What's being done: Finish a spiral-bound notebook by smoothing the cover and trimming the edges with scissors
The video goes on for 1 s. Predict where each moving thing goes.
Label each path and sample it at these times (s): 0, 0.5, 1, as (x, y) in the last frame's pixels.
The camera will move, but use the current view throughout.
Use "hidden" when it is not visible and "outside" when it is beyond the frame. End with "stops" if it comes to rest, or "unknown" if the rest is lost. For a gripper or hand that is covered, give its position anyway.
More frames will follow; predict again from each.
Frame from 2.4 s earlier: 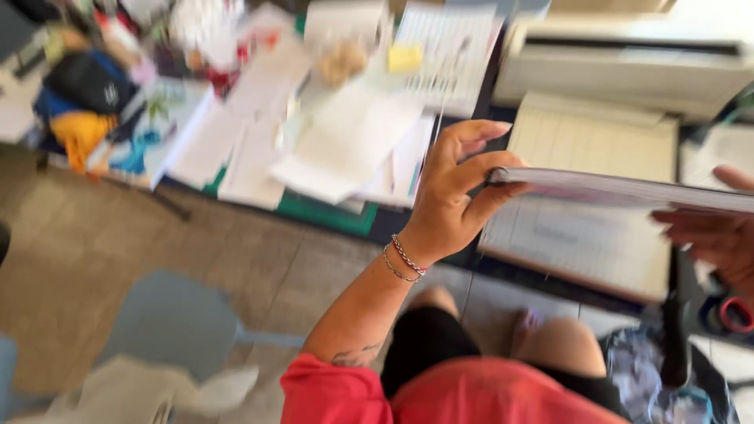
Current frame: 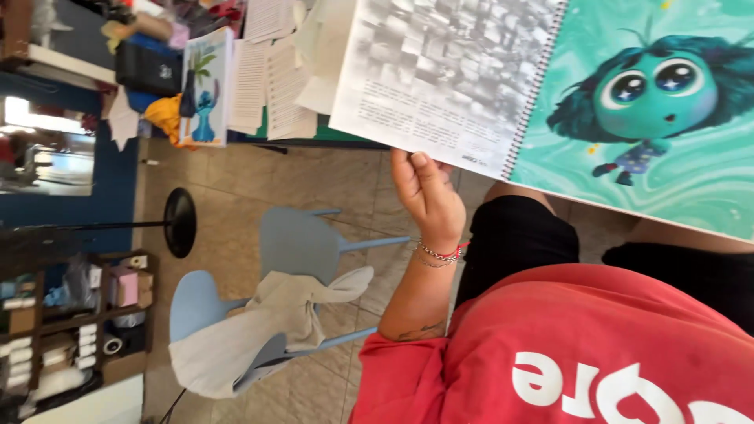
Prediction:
spiral notebook with green cartoon cover: (540, 100) (547, 93) (553, 88)

